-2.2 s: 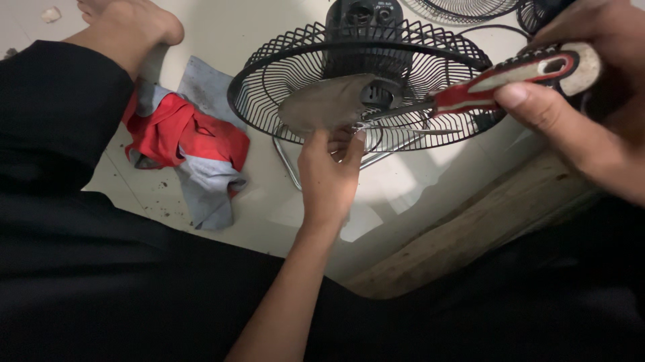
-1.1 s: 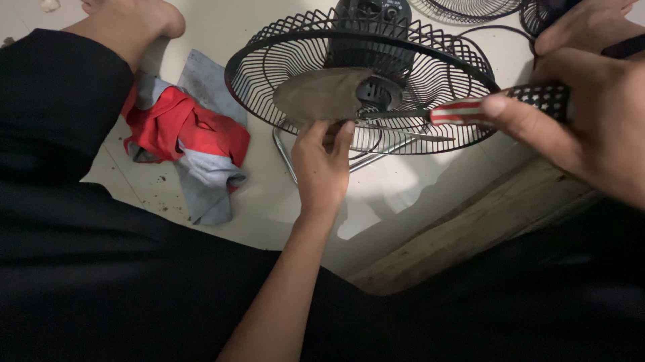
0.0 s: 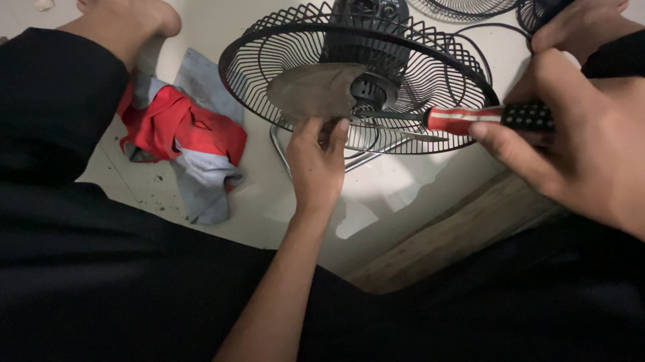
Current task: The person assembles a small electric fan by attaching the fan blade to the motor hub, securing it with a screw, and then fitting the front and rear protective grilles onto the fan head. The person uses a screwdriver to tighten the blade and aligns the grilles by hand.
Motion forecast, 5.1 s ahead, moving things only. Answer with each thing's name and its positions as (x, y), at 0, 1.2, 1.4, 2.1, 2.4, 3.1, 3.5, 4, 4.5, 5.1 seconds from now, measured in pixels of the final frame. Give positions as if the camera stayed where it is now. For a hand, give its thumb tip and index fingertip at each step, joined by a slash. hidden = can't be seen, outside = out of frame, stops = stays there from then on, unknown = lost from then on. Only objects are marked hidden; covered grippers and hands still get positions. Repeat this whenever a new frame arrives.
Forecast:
flag-patterned screwdriver handle: (499, 119) (480, 178) (469, 182) (451, 197) (465, 204) (482, 191) (484, 194) (499, 215) (488, 139) (490, 135)
metal screwdriver shaft: (391, 115) (369, 98) (364, 100) (379, 102) (407, 107) (412, 84) (429, 86) (306, 35) (343, 75) (355, 77)
translucent gray fan blade: (341, 111) (321, 92) stops
left hand: (346, 122)/(337, 123) (382, 114)/(400, 97) (378, 112)/(395, 95) (387, 109)/(409, 109) (411, 114)/(433, 98) (391, 89)/(424, 94) (395, 87)/(424, 87) (224, 3)/(249, 2) (305, 62)/(331, 60) (322, 69)/(353, 68)
right hand: (487, 130)/(521, 99) (521, 160)/(476, 160) (499, 168)/(454, 161) (457, 212)/(440, 189) (450, 196)/(437, 174) (467, 164)/(447, 147) (482, 166)/(456, 154) (481, 181)/(469, 171) (492, 148)/(495, 104) (496, 147)/(490, 105)

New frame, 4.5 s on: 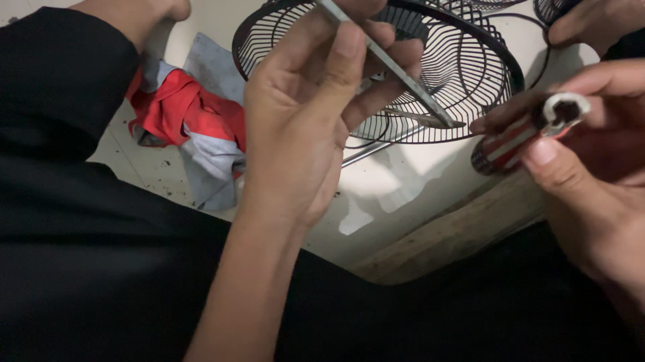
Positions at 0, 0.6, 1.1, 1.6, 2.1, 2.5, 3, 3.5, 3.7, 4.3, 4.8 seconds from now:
flag-patterned screwdriver handle: (526, 134) (529, 130) (519, 134) (514, 138) (513, 139) (510, 136) (559, 112) (578, 100) (583, 108) (549, 116) (529, 135)
metal screwdriver shaft: (385, 58) (398, 61) (397, 62) (402, 64) (405, 64) (404, 82) (423, 70) (432, 57) (434, 57) (463, 80) (447, 107)
left hand: (348, 42)/(372, 43) (366, 51)/(395, 52) (374, 51)/(400, 39) (383, 55)/(405, 47) (390, 56)/(407, 56) (392, 63)/(405, 62) (399, 61)/(405, 54) (406, 67)/(407, 59) (409, 64)/(411, 53) (481, 101)/(470, 89) (466, 121)/(464, 108)
right hand: (530, 144)/(536, 98) (534, 142)/(531, 100) (523, 142)/(529, 96) (517, 146)/(526, 95) (518, 141)/(527, 95) (534, 123)/(536, 88) (634, 84)/(545, 104) outside/(602, 90) (642, 102)/(601, 95) (617, 101)/(572, 101) (577, 105)/(571, 102)

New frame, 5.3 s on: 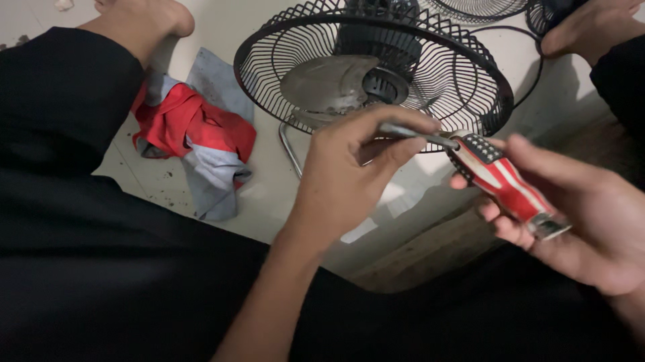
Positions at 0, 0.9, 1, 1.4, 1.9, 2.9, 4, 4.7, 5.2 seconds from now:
flag-patterned screwdriver handle: (505, 185) (493, 159) (490, 156) (469, 127) (441, 96) (433, 74) (438, 76) (431, 79) (445, 77)
metal screwdriver shaft: (420, 136) (436, 120) (445, 120) (428, 112) (403, 121) (405, 114) (405, 112) (394, 114) (398, 112)
translucent gray fan blade: (338, 99) (338, 99) (338, 99) (348, 108) (353, 109) (357, 110) (351, 108) (344, 104) (344, 102)
left hand: (426, 145)/(431, 120) (385, 124)/(389, 114) (380, 123)/(384, 115) (341, 131)/(328, 115) (359, 132)/(346, 117) (359, 137)/(339, 119) (361, 138)/(352, 128) (360, 128)/(347, 124) (362, 127)/(352, 127)
right hand: (524, 134)/(459, 152) (516, 113)/(482, 97) (494, 124)/(481, 92) (462, 130)/(479, 84) (443, 132)/(445, 86) (445, 128)/(434, 81) (437, 118)/(444, 78) (424, 118)/(439, 88) (435, 120)/(440, 83)

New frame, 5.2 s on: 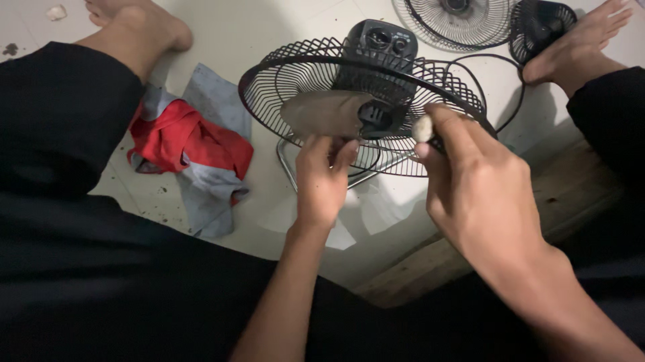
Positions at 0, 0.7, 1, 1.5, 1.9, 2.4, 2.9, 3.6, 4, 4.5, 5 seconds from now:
flag-patterned screwdriver handle: (426, 131) (419, 139) (450, 139) (446, 141) (478, 179) (397, 201) (371, 208) (381, 209) stops
metal screwdriver shaft: (391, 134) (390, 136) (408, 133) (402, 147) (426, 177) (444, 200) (444, 200) hidden hidden (408, 212) (414, 143)
right hand: (425, 147)/(430, 112) (418, 143)/(431, 115) (434, 128)/(450, 114) (430, 151)/(447, 112) (465, 186)/(466, 156) (387, 230)/(382, 211) (371, 213)/(371, 184) (432, 203)/(426, 199) (424, 204)/(425, 199) (405, 213)/(395, 201) (421, 149)/(402, 152)

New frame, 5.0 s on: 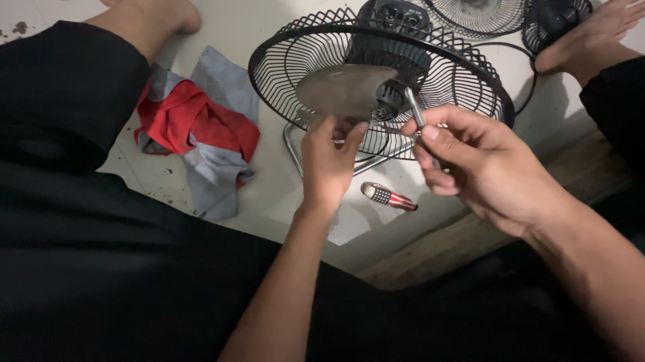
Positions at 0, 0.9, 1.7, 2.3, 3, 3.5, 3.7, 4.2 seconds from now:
metal screwdriver shaft: (422, 126) (416, 177) (410, 211) (401, 122) (388, 116) (385, 113) stops
left hand: (365, 124)/(354, 122) (364, 137)/(347, 99) (335, 133)/(319, 113) (365, 122)/(350, 118) (364, 120)/(352, 118) (362, 121)/(352, 110) (361, 121)/(353, 114) (361, 116)/(358, 112)
right hand: (430, 131)/(410, 134) (415, 191)/(432, 138) (402, 226)/(413, 221) (418, 141)/(418, 130) (414, 130)/(413, 115) (415, 126)/(418, 121) (418, 130)/(413, 115) (418, 131)/(406, 111)

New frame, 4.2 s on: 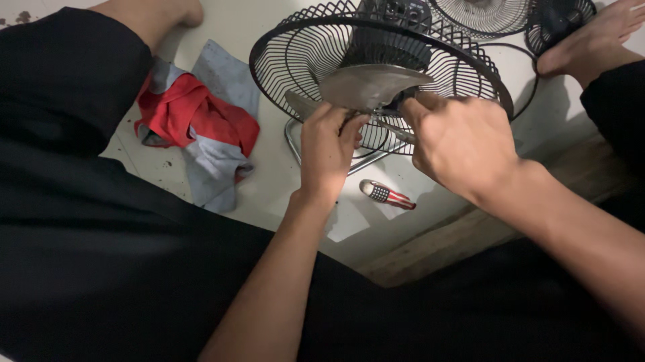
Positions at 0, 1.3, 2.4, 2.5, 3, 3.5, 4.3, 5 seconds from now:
metal screwdriver shaft: (389, 113) (389, 112) (437, 154) (465, 188) (462, 196) (460, 204) stops
left hand: (366, 118)/(363, 113) (369, 119)/(363, 115) (367, 120)/(355, 119) (366, 120)/(353, 121) (351, 118)/(345, 101) (309, 134)/(314, 128) (329, 120)/(306, 62) (307, 105)/(282, 51)
right hand: (423, 133)/(412, 113) (431, 130)/(418, 108) (457, 176)/(466, 166) (486, 199)/(484, 191) (495, 164)/(486, 156) (483, 170)/(474, 160) (560, 88)/(561, 79) (453, 188)/(468, 120)

